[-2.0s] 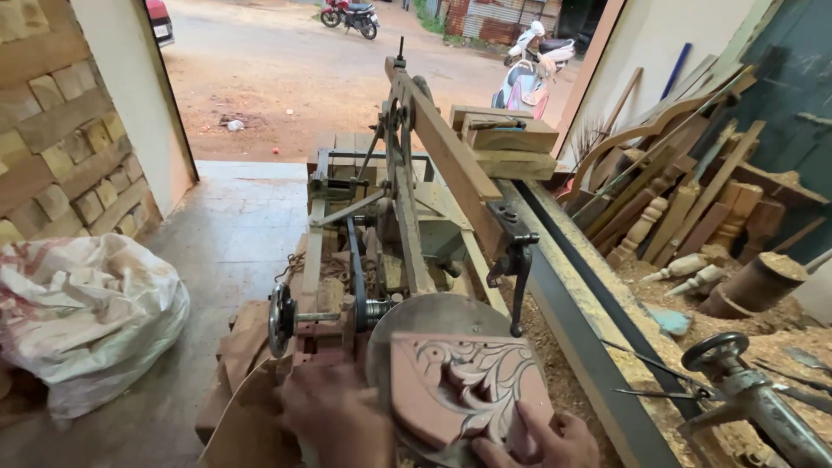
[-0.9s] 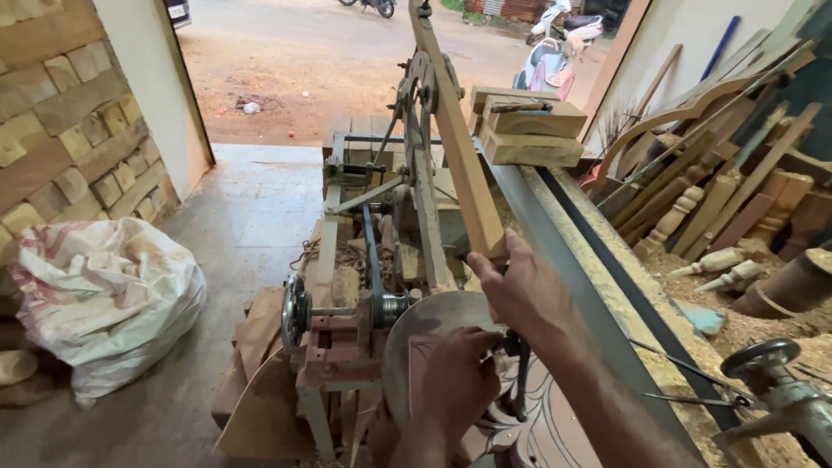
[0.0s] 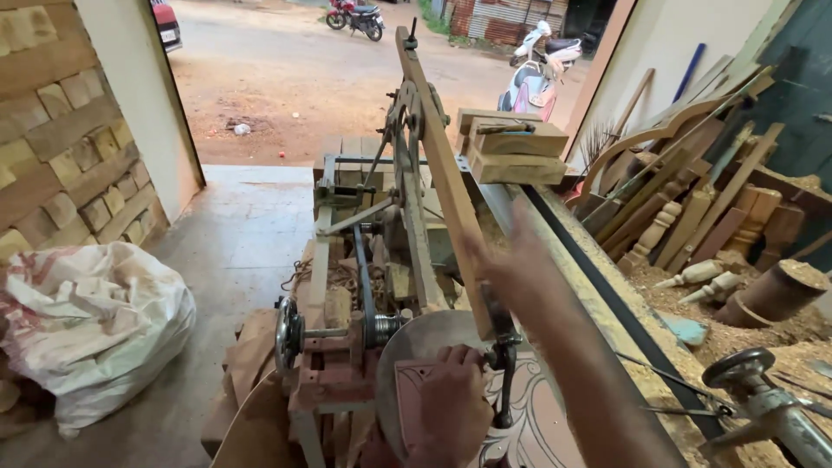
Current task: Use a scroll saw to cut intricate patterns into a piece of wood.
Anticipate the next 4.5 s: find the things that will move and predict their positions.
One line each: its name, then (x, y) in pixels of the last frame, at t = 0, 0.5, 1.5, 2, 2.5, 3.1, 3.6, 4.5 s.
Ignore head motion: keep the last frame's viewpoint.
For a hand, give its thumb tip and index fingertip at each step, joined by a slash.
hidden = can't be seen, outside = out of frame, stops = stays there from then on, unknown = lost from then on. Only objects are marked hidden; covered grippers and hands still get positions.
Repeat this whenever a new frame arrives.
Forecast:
patterned wooden board: (507, 419) (510, 421) (486, 426) (491, 424) (497, 406) (501, 395) (500, 397) (494, 380)
black metal blade tension lever: (507, 387) (507, 387) (526, 378) (496, 307) (498, 277) stops
left hand: (481, 385)/(481, 368) (476, 384)/(485, 367) (464, 395)/(463, 356) (445, 389)/(445, 364) (439, 376)/(437, 385) (468, 362)/(474, 346) (475, 338)/(484, 346) (463, 343)/(468, 321)
right hand: (463, 242)/(522, 212) (458, 270)/(505, 240) (619, 339)/(596, 305) (494, 217)/(497, 203) (523, 398)/(534, 375) (514, 428)/(520, 393) (505, 424)/(517, 397) (515, 419)/(516, 389)

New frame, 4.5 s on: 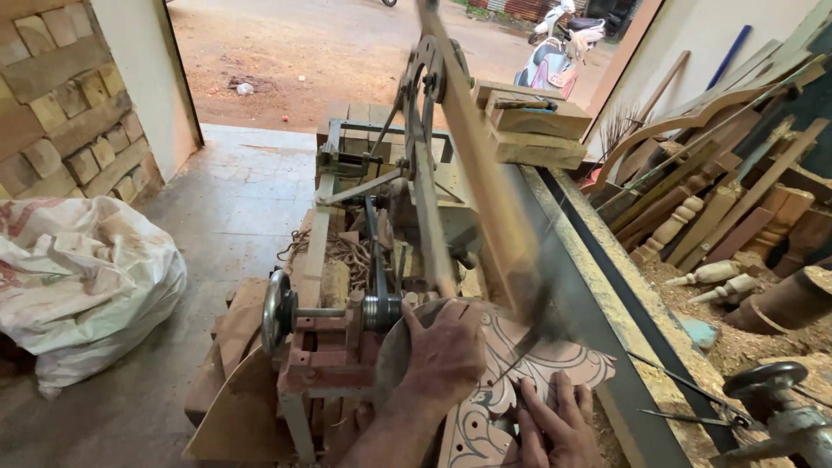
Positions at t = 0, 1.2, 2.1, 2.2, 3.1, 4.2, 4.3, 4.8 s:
patterned wooden board: (504, 380) (503, 377) (498, 374) (497, 371) (491, 366) (488, 353) (485, 354) (509, 384)
left hand: (475, 338)/(481, 314) (470, 326)/(469, 310) (454, 329)/(450, 300) (452, 329)/(443, 296) (443, 343)/(419, 302) (441, 344)/(403, 307) (438, 339)/(405, 306) (472, 342)/(481, 338)
right hand: (522, 421)/(525, 389) (521, 413)/(520, 378) (522, 398)/(513, 362) (522, 395)/(514, 361) (516, 382)/(506, 378) (516, 368)/(499, 344) (513, 374)/(493, 348) (518, 426)/(527, 396)

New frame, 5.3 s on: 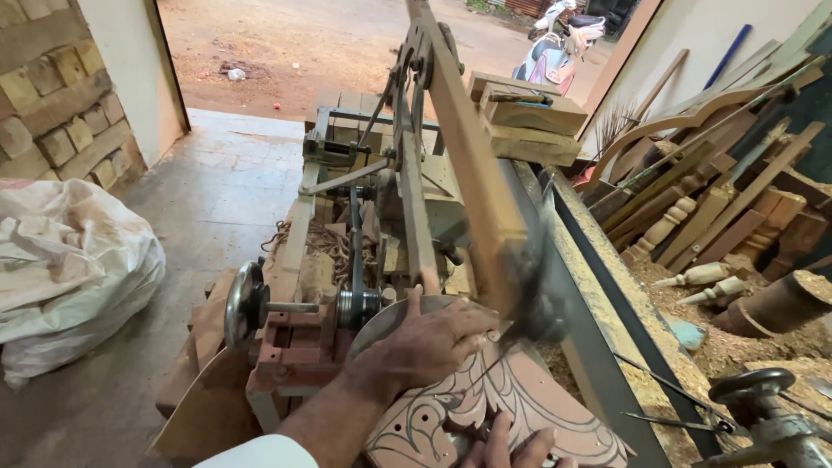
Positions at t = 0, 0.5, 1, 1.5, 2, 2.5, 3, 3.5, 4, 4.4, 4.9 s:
patterned wooden board: (491, 403) (487, 405) (479, 397) (487, 396) (486, 380) (481, 379) (474, 377) (467, 373) (462, 368) (457, 371) (458, 363)
left hand: (476, 344)/(482, 343) (480, 342)/(489, 350) (488, 339)/(491, 335) (474, 340)/(471, 343) (444, 338)/(446, 340) (435, 325)/(447, 315) (428, 335)/(429, 307) (420, 331)/(419, 309) (404, 340)/(404, 298) (409, 346)/(394, 308) (404, 339)/(389, 304)
right hand: (482, 443)/(506, 415) (473, 441)/(508, 424) (475, 433)/(503, 414) (479, 434)/(501, 407) (492, 424)/(515, 386) (496, 410)/(543, 396) (500, 393)/(528, 364) (495, 383)/(510, 363) (497, 378)/(507, 366) (497, 370)/(505, 349) (495, 371)/(496, 363)

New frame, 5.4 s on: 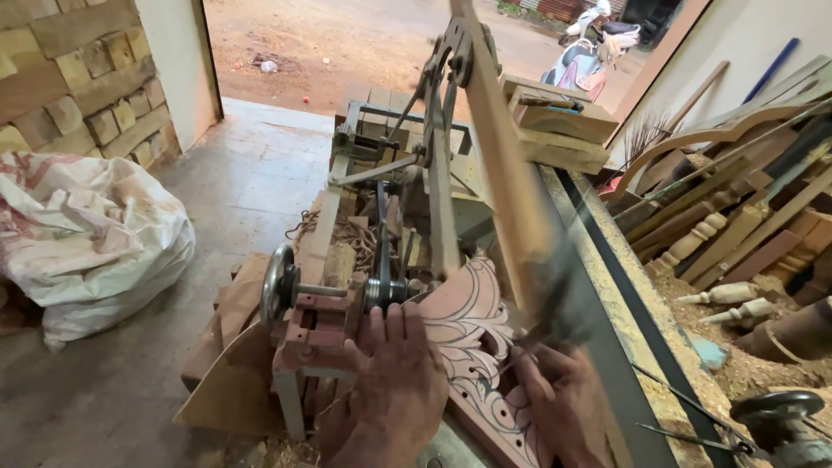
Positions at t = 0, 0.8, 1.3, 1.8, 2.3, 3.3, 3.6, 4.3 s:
patterned wooden board: (478, 356) (468, 360) (463, 357) (466, 355) (484, 360) (493, 362) (504, 373) (507, 372)
left hand: (433, 344)/(405, 306) (424, 356)/(392, 319) (423, 371)/(387, 325) (424, 349)/(401, 317) (427, 312)/(431, 285) (453, 381)/(435, 335) (487, 320)/(476, 303) (503, 338)/(499, 309)
right hand: (522, 371)/(518, 366) (522, 354)/(516, 336) (505, 341)/(501, 320) (519, 373)/(514, 364) (522, 391)/(541, 370) (531, 399)/(550, 378) (532, 407)/(554, 389) (528, 418)/(545, 388)

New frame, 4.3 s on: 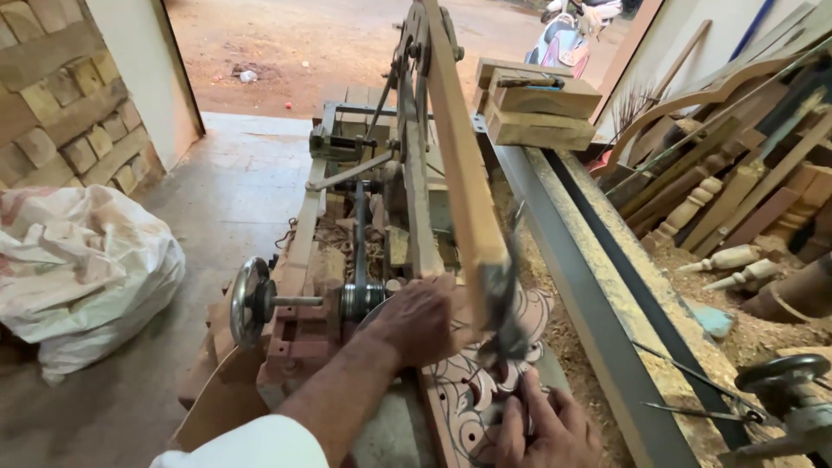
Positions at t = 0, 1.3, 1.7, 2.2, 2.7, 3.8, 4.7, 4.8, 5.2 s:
patterned wooden board: (484, 367) (475, 369) (477, 363) (478, 361) (476, 362) (475, 354) (470, 350) (469, 351) (467, 344)
left hand: (474, 333)/(470, 302) (454, 305)/(450, 314) (450, 310)/(447, 320) (444, 311)/(438, 323) (452, 307)/(450, 311) (447, 301)/(444, 309) (431, 301)/(430, 309) (433, 300)/(432, 303) (414, 309)/(412, 306)
right hand: (510, 410)/(525, 378) (521, 401)/(532, 368) (526, 399)/(541, 375) (526, 403)/(533, 373) (525, 401)/(533, 364) (520, 389)/(526, 355) (523, 378)/(523, 351) (523, 373)/(520, 343) (515, 358)/(513, 364)

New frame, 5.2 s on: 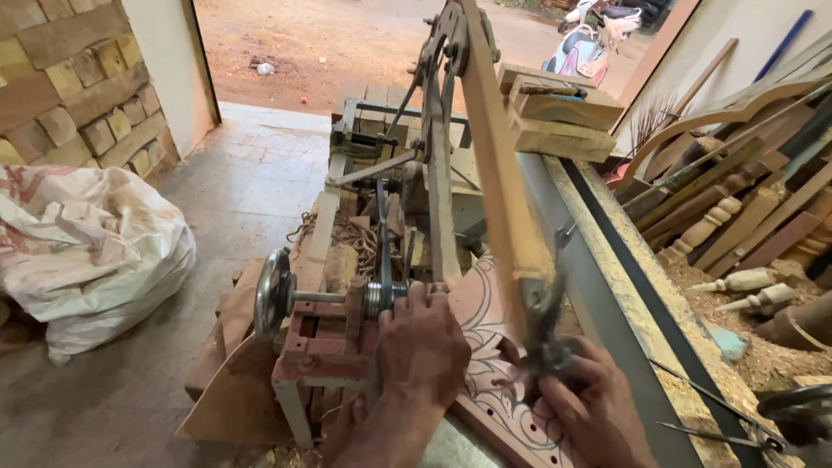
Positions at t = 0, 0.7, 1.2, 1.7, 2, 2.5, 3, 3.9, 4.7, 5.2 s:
patterned wooden board: (494, 358) (484, 357) (480, 355) (479, 352) (481, 354) (487, 353) (493, 356) (488, 354) (496, 383) (487, 393)
left hand: (443, 318)/(439, 314) (434, 323)/(426, 327) (432, 340)/(420, 326) (433, 325)/(424, 318) (431, 319)/(427, 323) (438, 314)/(438, 312) (448, 306)/(447, 306) (438, 321)/(430, 320) (486, 315)/(492, 308) (490, 316)/(500, 317)
right hand: (542, 375)/(538, 381) (538, 373)/(532, 377) (535, 360)/(519, 325) (537, 368)/(532, 361) (532, 368)/(524, 363) (536, 375)/(528, 370) (537, 373)/(534, 369) (537, 370)/(532, 373) (536, 419)/(552, 386) (526, 398)/(518, 383)

